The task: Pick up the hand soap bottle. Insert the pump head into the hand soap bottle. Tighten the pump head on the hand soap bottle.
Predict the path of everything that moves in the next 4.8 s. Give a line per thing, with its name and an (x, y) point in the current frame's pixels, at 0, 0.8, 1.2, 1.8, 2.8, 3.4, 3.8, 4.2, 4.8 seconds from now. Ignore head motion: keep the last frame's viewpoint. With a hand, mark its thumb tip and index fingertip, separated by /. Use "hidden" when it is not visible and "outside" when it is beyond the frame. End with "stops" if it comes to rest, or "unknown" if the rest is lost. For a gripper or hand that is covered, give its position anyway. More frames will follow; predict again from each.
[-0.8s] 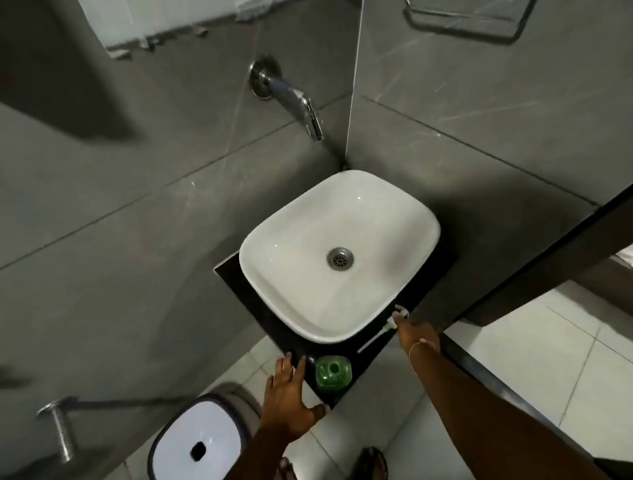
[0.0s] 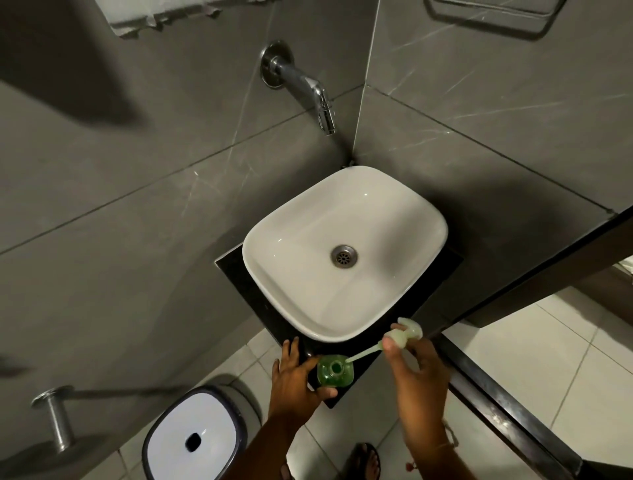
white soap pump head with tube: (398, 337) (334, 363) (340, 365) stops
left hand: (339, 391)/(326, 354) (329, 387)/(322, 354) (329, 387)/(322, 355) (326, 384)/(322, 355) (328, 385)/(321, 354) (333, 387)/(322, 352) stops
right hand: (383, 341)/(389, 331) (317, 377)/(338, 363) (316, 376)/(339, 369) (314, 379)/(333, 354) (315, 375)/(337, 363) (326, 376)/(332, 356) (325, 379)/(336, 364) (321, 382)/(340, 367) (342, 368)/(340, 359)

